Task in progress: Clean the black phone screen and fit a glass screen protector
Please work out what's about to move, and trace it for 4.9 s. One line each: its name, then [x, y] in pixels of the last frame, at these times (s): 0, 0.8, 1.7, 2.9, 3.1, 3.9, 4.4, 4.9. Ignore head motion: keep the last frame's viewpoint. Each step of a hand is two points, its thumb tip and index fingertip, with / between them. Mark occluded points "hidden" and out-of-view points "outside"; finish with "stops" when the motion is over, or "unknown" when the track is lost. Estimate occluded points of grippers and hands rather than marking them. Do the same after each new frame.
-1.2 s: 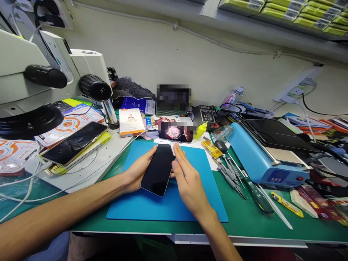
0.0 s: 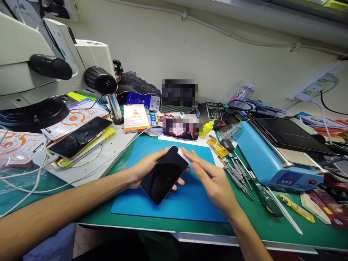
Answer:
black smartphone with silver rim: [165, 175] [165, 174] [162, 163] [171, 162] [176, 170] [175, 171] [176, 167] [174, 162]
small white cleaning wipe: [183, 154] [187, 157] [173, 169] [193, 168] [193, 170] [201, 173] [201, 172] [198, 166]
left hand: [170, 148]/[186, 169] [169, 149]/[186, 169] [160, 141]/[176, 146] [158, 141]/[174, 139] [161, 149]/[173, 144] [168, 146]/[178, 153] [163, 149]/[179, 155] [161, 147]/[175, 148]
right hand: [191, 164]/[183, 149] [193, 168]/[187, 152] [166, 200]/[171, 172] [197, 179]/[191, 171] [202, 179]/[195, 172] [207, 174]/[205, 164] [205, 175]/[204, 164] [202, 176]/[199, 158]

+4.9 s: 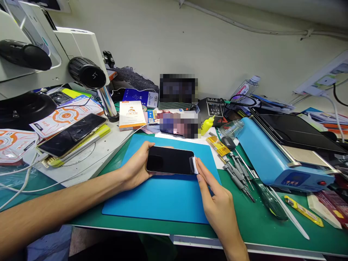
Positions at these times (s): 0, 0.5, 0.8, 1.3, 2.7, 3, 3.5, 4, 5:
black smartphone with silver rim: [171, 161] [170, 158] [172, 159] [172, 160] [172, 159] [173, 160] [175, 165] [177, 167] [177, 167]
small white cleaning wipe: [195, 165] [195, 165] [193, 162] [183, 164] [183, 164] [195, 165] [195, 155] [164, 152] [161, 153]
left hand: [157, 145]/[172, 146] [156, 145]/[170, 145] [156, 146]/[170, 145] [155, 146]/[171, 145] [156, 144]/[171, 146] [156, 145]/[172, 146] [162, 146]/[177, 149] [163, 147]/[176, 151] [159, 142]/[182, 152]
right hand: [199, 176]/[197, 157] [195, 180]/[196, 160] [195, 182]/[195, 162] [178, 190]/[179, 165] [178, 192]/[179, 165] [190, 189]/[199, 162] [198, 170]/[199, 151] [165, 173]/[162, 148] [154, 178]/[154, 153]

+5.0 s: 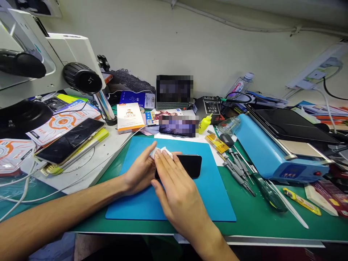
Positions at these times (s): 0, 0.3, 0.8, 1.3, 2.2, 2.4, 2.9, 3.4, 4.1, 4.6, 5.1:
black smartphone with silver rim: [178, 167] [175, 166] [176, 163] [174, 161] [174, 160] [176, 161] [173, 160] [174, 161] [173, 161] [175, 163] [176, 168]
small white cleaning wipe: [161, 154] [192, 153] [169, 153] [193, 157] [172, 167] [159, 168] [157, 167] [159, 153] [182, 169] [195, 159] [192, 154]
left hand: [159, 143]/[182, 152] [163, 146]/[181, 152] [162, 147]/[179, 153] [160, 145]/[175, 147] [159, 148]/[173, 145] [160, 149]/[174, 146] [158, 146]/[173, 146] [153, 142]/[174, 148] [160, 147]/[173, 146] [161, 149]/[175, 148] [164, 150]/[179, 152]
right hand: [156, 179]/[155, 155] [188, 175]/[189, 152] [165, 178]/[165, 153] [189, 176]/[195, 152] [165, 199]/[167, 171] [151, 203]/[152, 172] [151, 198]/[148, 170] [151, 178]/[150, 154] [177, 196]/[178, 168] [193, 177]/[199, 154] [194, 165]/[191, 149]

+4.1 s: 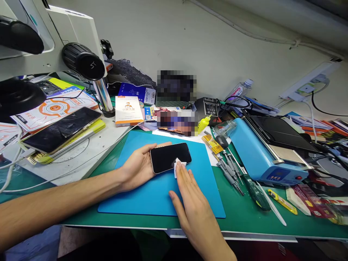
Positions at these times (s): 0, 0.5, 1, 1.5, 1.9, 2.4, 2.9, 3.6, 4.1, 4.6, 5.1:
black smartphone with silver rim: [171, 158] [172, 160] [174, 165] [175, 166] [175, 167] [172, 168] [173, 170] [172, 167] stops
small white cleaning wipe: [179, 167] [193, 158] [191, 152] [159, 152] [198, 160] [213, 168] [213, 168] [208, 166] [183, 161] [184, 164] [184, 167]
left hand: [159, 144]/[172, 143] [160, 145]/[173, 145] [163, 147]/[177, 150] [157, 140]/[174, 149] [161, 138]/[176, 147] [168, 147]/[170, 140] [173, 183]/[183, 159] [172, 178]/[174, 151] stops
right hand: [173, 192]/[175, 165] [190, 175]/[197, 153] [192, 163]/[190, 147] [151, 174]/[147, 152] [200, 166]/[194, 154] [231, 168]/[227, 154] [226, 168]/[220, 157] [210, 169]/[208, 168] [182, 179]/[181, 161] [183, 184]/[181, 166] [186, 186]/[182, 169]

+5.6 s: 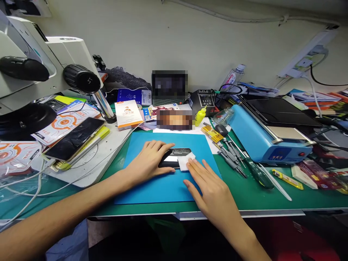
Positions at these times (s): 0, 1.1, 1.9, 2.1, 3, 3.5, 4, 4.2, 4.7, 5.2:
small white cleaning wipe: [186, 162] [182, 161] [183, 164] [177, 152] [167, 155] [157, 155] [152, 153] [153, 159] [160, 161] [166, 163]
left hand: [175, 171]/[174, 145] [175, 171]/[181, 157] [141, 127]/[148, 133] [141, 128]/[148, 133] [138, 127]/[144, 130] [139, 127]/[139, 134] stops
right hand: [186, 181]/[185, 163] [188, 167]/[181, 157] [177, 186]/[179, 161] [172, 172]/[174, 153] [159, 180]/[163, 156] [149, 184]/[153, 157] [144, 180]/[148, 155] [143, 188]/[149, 160] [151, 186]/[156, 160] [157, 186]/[162, 162]

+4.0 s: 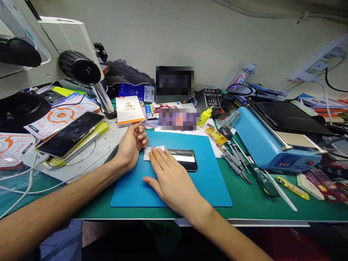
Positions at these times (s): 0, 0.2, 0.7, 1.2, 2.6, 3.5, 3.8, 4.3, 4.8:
small white cleaning wipe: [153, 153] [155, 160] [161, 162] [168, 164] [189, 162] [173, 161] [156, 154] [159, 152] [163, 151]
right hand: [143, 182]/[149, 155] [143, 191]/[150, 160] [151, 188]/[157, 160] [157, 189]/[163, 163] [184, 183]/[186, 160] [164, 190]/[167, 163] [144, 179]/[151, 154] [148, 177]/[154, 153] [154, 176]/[160, 153]

